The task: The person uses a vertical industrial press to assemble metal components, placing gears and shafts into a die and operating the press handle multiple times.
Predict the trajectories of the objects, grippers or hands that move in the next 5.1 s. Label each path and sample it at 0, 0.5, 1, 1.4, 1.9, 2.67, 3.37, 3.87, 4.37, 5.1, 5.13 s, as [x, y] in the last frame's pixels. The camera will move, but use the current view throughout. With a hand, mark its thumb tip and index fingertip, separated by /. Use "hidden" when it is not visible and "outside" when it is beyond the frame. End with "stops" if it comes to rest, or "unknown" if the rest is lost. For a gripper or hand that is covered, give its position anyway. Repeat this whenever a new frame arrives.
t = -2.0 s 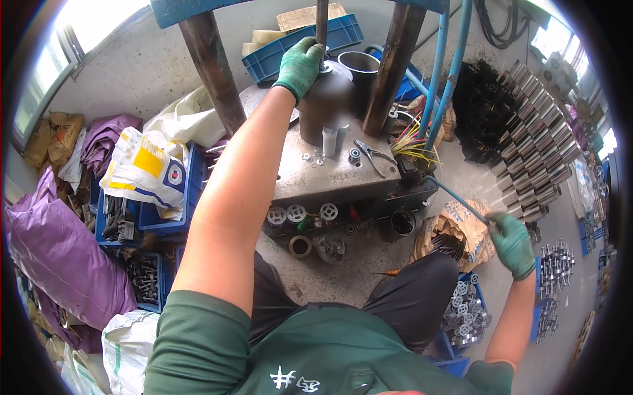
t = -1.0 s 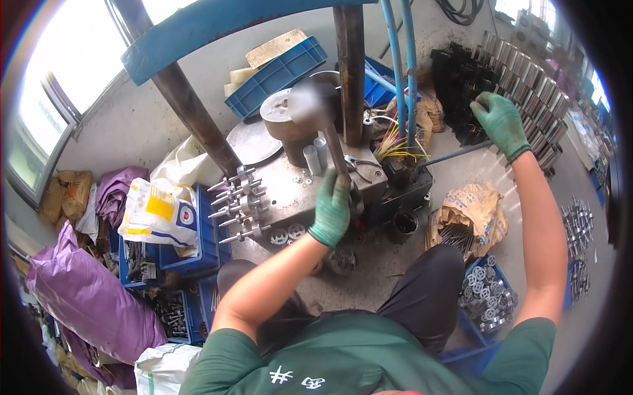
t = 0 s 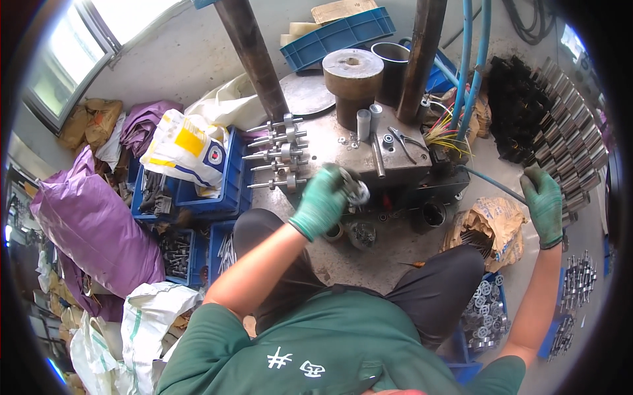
steel shaft with gear: [352, 186] [277, 110] stops
steel shaft: hidden hidden hidden hidden hidden hidden [231, 257] [315, 176] [390, 201] [385, 205] [384, 205]
small ball bearing: [388, 139] [388, 139] [388, 139] [391, 142] [400, 145] [415, 149] [413, 147] [405, 162] [402, 170] hidden hidden
left hand: [353, 186]/[355, 178] [257, 109]/[263, 108] [343, 167]/[348, 162] [382, 246]/[385, 235] [230, 191]/[232, 183] [238, 276]/[232, 269] [232, 266]/[234, 264] [307, 172]/[319, 162] [384, 222]/[393, 220] stops
right hand: [524, 178]/[526, 171] [512, 196]/[516, 186] [414, 168]/[408, 156] [390, 147]/[389, 138] [412, 142]/[413, 131] [415, 154]/[412, 145] [414, 152]/[409, 142] [410, 167]/[406, 152] [404, 178]/[400, 163] [392, 178]/[384, 176] [390, 180]/[382, 177]

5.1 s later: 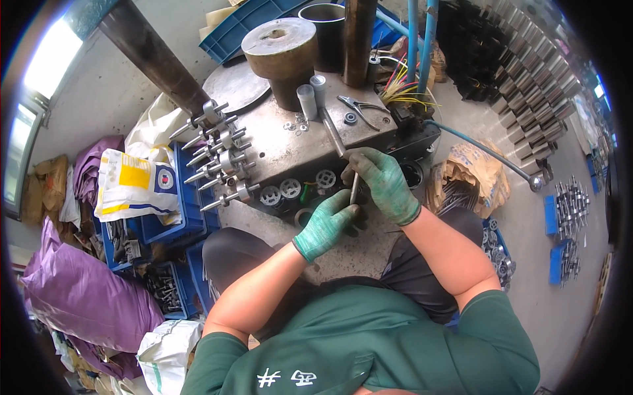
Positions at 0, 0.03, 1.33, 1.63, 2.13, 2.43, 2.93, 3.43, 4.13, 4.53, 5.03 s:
blue press lever: [486, 147] [486, 147] [486, 147] [486, 147] [486, 147] [486, 147] [486, 147] [480, 146] [468, 102] [471, 108] [468, 148]
steel pressing tube: [332, 132] [332, 132] [332, 132] [332, 132] [327, 130] [330, 131] [326, 133] [228, 71] outside outside outside
steel shaft: [354, 190] [354, 190] [363, 190] [363, 177] [361, 164] [366, 165] [359, 170] [295, 106] [251, 15] [267, 11] [266, 11]
round perforated metal gear: [325, 178] [325, 178] hidden [384, 113] [287, 36] [286, 30] [278, 30] stops
small ball bearing: hidden hidden [362, 185] [360, 169] [355, 152] [359, 154] [353, 158] [315, 100] [242, 9] outside [262, 1]
left hand: [356, 209]/[364, 202] [356, 208]/[364, 201] [373, 203]/[377, 202] [373, 185]/[377, 185] [365, 167]/[357, 151] [368, 167]/[357, 151] [360, 171]/[352, 155] [303, 106]/[286, 82] [254, 10]/[243, 1] [266, 7]/outside [274, 10]/[274, 9]
right hand: [354, 160]/[345, 158] [353, 162]/[343, 160] [375, 190]/[381, 181] [386, 111]/[383, 106] [308, 47]/[299, 36] [306, 34]/[299, 30] [352, 45]/[351, 36] [508, 173]/[508, 161] [480, 47]/[486, 41] [495, 64]/[495, 63] [497, 200]/[488, 180]

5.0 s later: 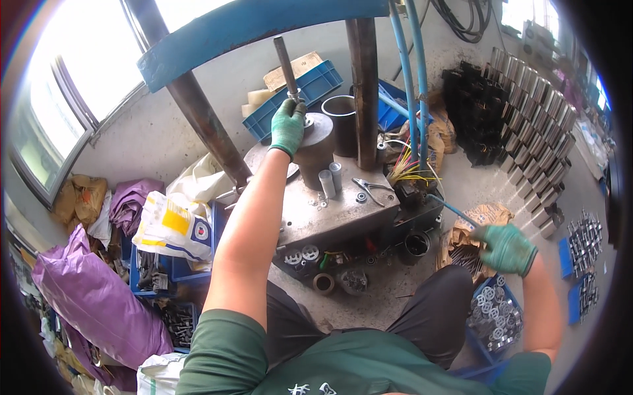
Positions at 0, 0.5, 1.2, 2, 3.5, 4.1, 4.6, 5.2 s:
blue press lever: [459, 212] [452, 223] [453, 217] [456, 175] [453, 215] [456, 174] [460, 166] [470, 190]
steel pressing tube: [285, 64] [289, 63] [292, 66] [295, 67] [298, 82] [298, 81] [327, 107] [351, 209]
steel shaft: [298, 104] [301, 103] [302, 106] [304, 108] [305, 110] [305, 110] [335, 173] [367, 250]
round perforated metal gear: [307, 122] [307, 122] [307, 122] [307, 122] [307, 122] [309, 121] [340, 186] [371, 258]
left hand: [304, 104]/[303, 102] [304, 103]/[305, 105] [306, 102]/[308, 103] [294, 99]/[294, 98] [300, 103]/[306, 101] [307, 101]/[306, 98] [318, 125]/[312, 109] [361, 231]/[371, 236]
right hand: [483, 252]/[477, 236] [473, 267]/[479, 267] [485, 258]/[481, 248] [486, 123]/[488, 110] [489, 248]/[482, 237] [479, 114]/[483, 104] [468, 107]/[472, 105] [488, 160]/[491, 154]

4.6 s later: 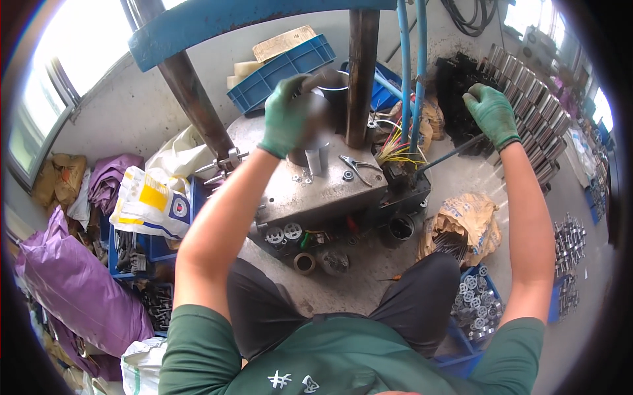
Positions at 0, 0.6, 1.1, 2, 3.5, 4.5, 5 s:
blue press lever: [453, 152] [462, 176] [456, 181] [443, 190] [456, 195] stops
steel pressing tube: [318, 79] [337, 187] [330, 185] stops
steel shaft: [321, 149] [352, 232] [348, 240] [225, 174] stops
round perforated metal gear: [326, 163] [355, 240] [353, 259] [238, 169] stops
small ball bearing: [348, 176] [348, 176] [348, 176] [348, 176] [370, 168] [356, 199] hidden
left hand: [307, 96]/[303, 80] [346, 211]/[356, 217] [350, 222]/[358, 233] [215, 181]/[219, 177] [226, 335]/[224, 334] [352, 253]/[353, 242] [350, 251]/[351, 237]
right hand: [467, 94]/[470, 93] [484, 149]/[486, 144] [480, 167]/[482, 158] [456, 206]/[456, 192] [376, 172]/[373, 163] [362, 205]/[356, 190] [353, 200]/[344, 200]

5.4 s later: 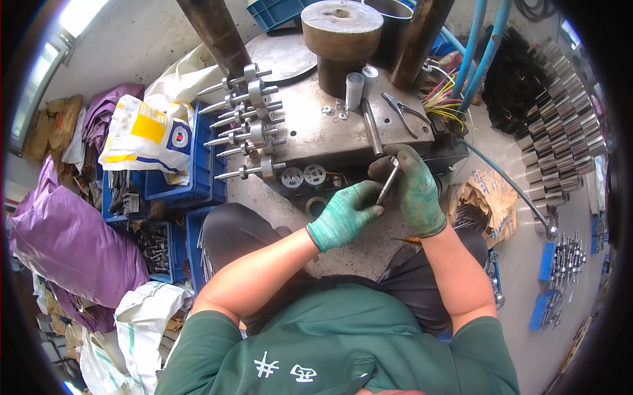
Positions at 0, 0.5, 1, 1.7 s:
steel shaft: [387, 184] [377, 189] [375, 169] [303, 160]
left hand: [382, 213]/[384, 192] [376, 213]/[374, 192] [349, 190]/[347, 191] [305, 165]/[305, 163]
right hand: [403, 155]/[385, 151] [385, 165]/[373, 158] [367, 153]/[357, 144] [320, 175]/[321, 167]

